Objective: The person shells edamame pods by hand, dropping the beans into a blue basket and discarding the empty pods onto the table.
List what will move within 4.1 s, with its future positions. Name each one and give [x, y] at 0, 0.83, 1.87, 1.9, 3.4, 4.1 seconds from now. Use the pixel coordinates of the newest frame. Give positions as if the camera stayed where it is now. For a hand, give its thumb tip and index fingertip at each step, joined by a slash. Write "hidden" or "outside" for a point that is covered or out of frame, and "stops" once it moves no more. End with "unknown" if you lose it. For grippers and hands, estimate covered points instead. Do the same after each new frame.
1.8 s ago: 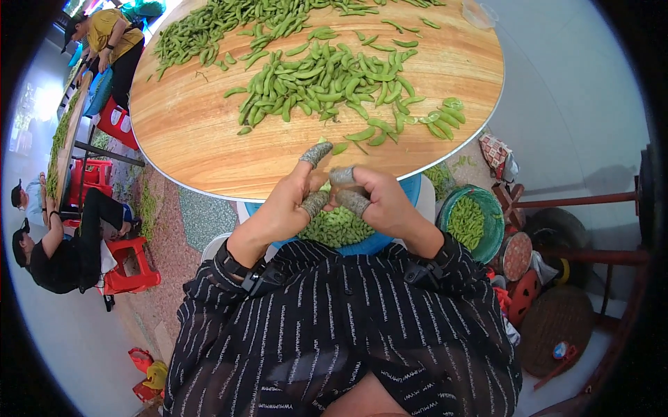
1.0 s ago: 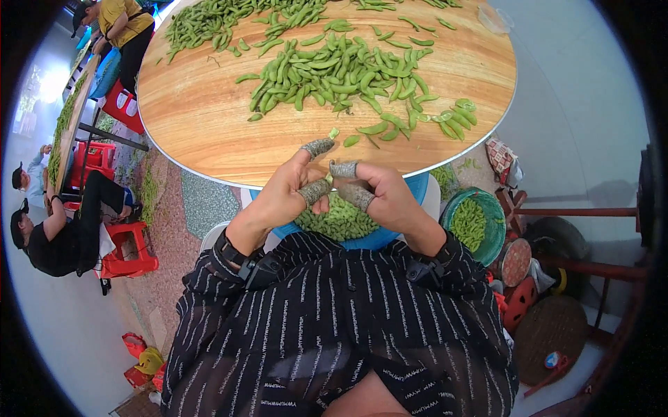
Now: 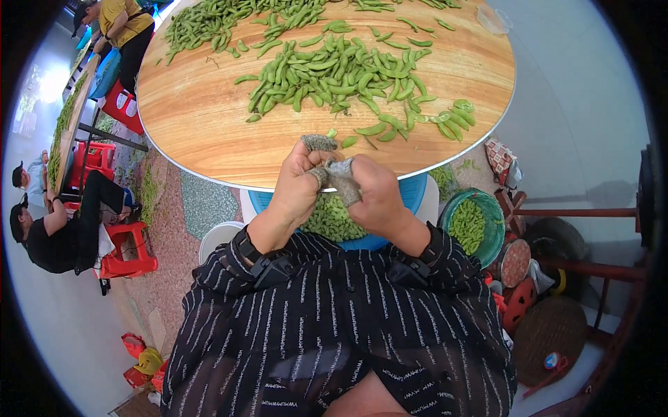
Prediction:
green edamame pod: [371, 129] [398, 120] [366, 148] [365, 148] [360, 155] [349, 162]
left hand: [330, 171]/[331, 140] [336, 196]/[344, 185] [359, 146]/[362, 125] [357, 150]/[361, 128] [351, 156]/[354, 170] [341, 150]/[345, 167]
right hand: [348, 185]/[349, 177] [403, 145]/[401, 140] [380, 155]/[371, 155] [379, 156]/[370, 158] [368, 158]/[360, 161] [359, 173]/[357, 168]

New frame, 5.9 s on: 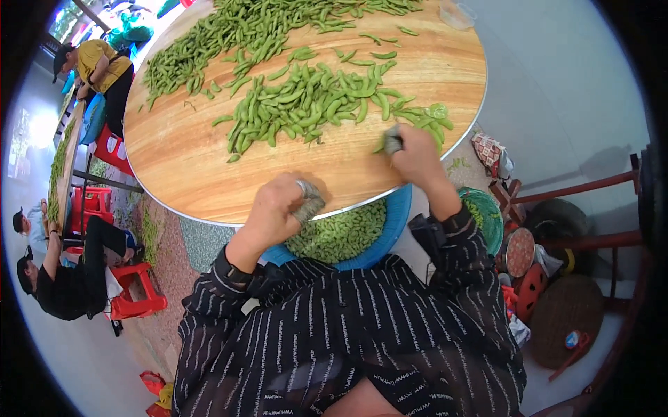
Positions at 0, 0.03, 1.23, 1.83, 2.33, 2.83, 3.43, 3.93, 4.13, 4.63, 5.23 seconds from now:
green edamame pod: hidden hidden hidden hidden [360, 136] [340, 171] [341, 176] [335, 175] [331, 174] [322, 172] [355, 144]
bunch of empty edamame pods: hidden hidden hidden hidden [415, 152] [415, 152] [415, 152] [415, 152] [415, 152] [415, 152] [432, 153]
left hand: [324, 203]/[321, 196] [323, 199]/[319, 193] [363, 157]/[360, 145] [372, 142]/[371, 135] [345, 145]/[344, 140] [332, 195]/[327, 177] [320, 206]/[329, 183] [315, 174]/[327, 183] [310, 166]/[326, 185] [323, 180]/[325, 179] [321, 212]/[325, 202]
right hand: [394, 146]/[394, 141] [408, 142]/[408, 136] [392, 145]/[379, 136] [421, 106]/[421, 101] [385, 160]/[383, 146] [353, 189]/[345, 185] [347, 184]/[343, 183] [342, 188]/[337, 179] [341, 184]/[337, 178] [337, 190]/[331, 183] [377, 151]/[371, 144]

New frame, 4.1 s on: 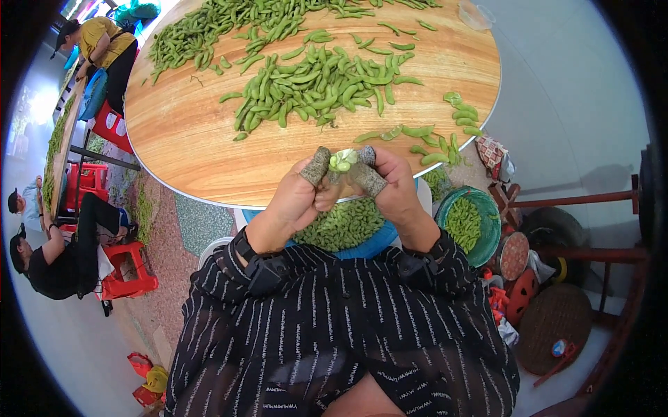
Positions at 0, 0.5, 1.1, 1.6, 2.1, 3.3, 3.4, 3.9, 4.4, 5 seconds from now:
green edamame pod: [342, 161] [333, 158] [366, 132] hidden hidden hidden hidden hidden hidden hidden
bunch of empty edamame pods: [430, 144] [430, 144] [444, 147] hidden hidden hidden hidden hidden hidden hidden
left hand: [322, 150]/[337, 171] [333, 166]/[335, 166] [328, 199]/[333, 189] [326, 200]/[336, 188] [322, 203]/[331, 192] [259, 263]/[241, 240] [215, 328]/[203, 311] [165, 350]/[167, 325] [284, 125]/[267, 130] [276, 126]/[269, 122]
right hand: [353, 171]/[348, 165] [347, 178]/[341, 170] [387, 140]/[382, 134] [476, 164]/[478, 150] [453, 169]/[444, 158] [349, 69]/[352, 59] [318, 59]/[318, 50] [308, 165]/[293, 147] [342, 226]/[328, 213] [367, 177]/[360, 164]

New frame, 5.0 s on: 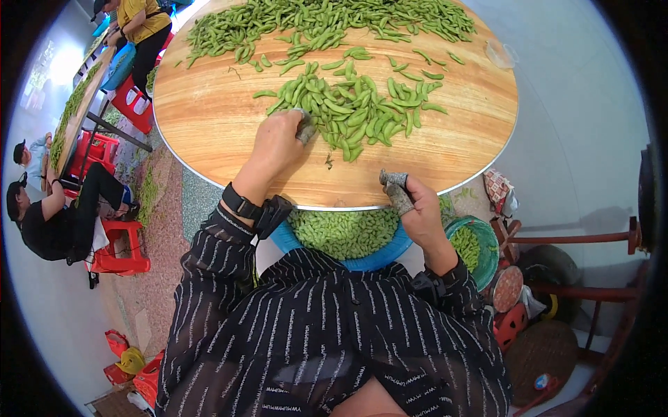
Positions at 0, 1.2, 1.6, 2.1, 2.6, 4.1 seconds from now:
left hand: [309, 130]/[303, 126] [319, 149]/[322, 134] [324, 154]/[322, 140] [341, 188]/[349, 164] [347, 189]/[345, 173] [332, 164]/[342, 186]
right hand: [388, 191]/[384, 178] [364, 182]/[356, 171] [373, 184]/[365, 174] [367, 190]/[360, 180] [371, 185]/[367, 181] [358, 194]/[351, 182]

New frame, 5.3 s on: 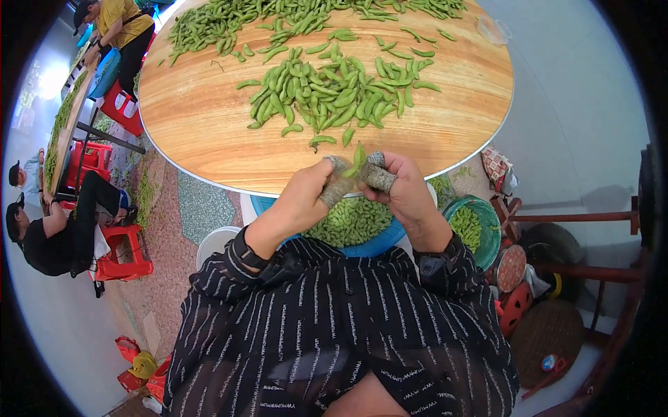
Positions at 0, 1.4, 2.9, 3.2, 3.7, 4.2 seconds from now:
green edamame pod: [357, 161] [349, 172] [333, 150] [341, 150] [354, 152] [357, 153]
left hand: [343, 184]/[344, 173] [338, 177]/[344, 171] [333, 158]/[336, 155] [340, 169]/[341, 160] [335, 173]/[339, 157] [335, 177]/[340, 160]
right hand: [365, 175]/[363, 173] [352, 193]/[348, 183] [359, 176]/[354, 167] [350, 178]/[344, 168] stops

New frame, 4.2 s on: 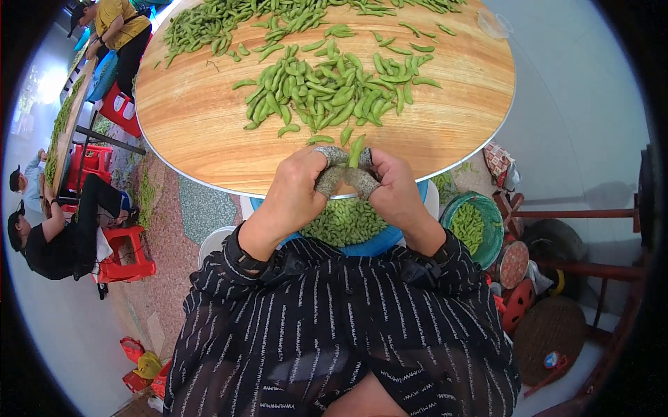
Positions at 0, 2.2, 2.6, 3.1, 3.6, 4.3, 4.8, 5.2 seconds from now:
green edamame pod: [356, 152] [350, 152] [355, 153] [349, 155] [337, 159] [407, 125] stops
green edamame pod: [320, 139] [320, 139] [320, 139] [320, 139] [320, 139] [324, 138] [339, 132] [346, 161]
left hand: [334, 177]/[339, 160] [336, 175]/[338, 161] [332, 172]/[330, 157] [335, 179]/[334, 163] [323, 158]/[326, 157] [325, 153]/[322, 142] [330, 137]/[335, 129] [329, 171]/[332, 155]
right hand: [348, 175]/[342, 162] [348, 178]/[340, 164] [352, 177]/[345, 173] [350, 176]/[345, 174] [343, 179]/[338, 171] [420, 146]/[417, 135] [356, 173]/[346, 153] [369, 170]/[367, 160]

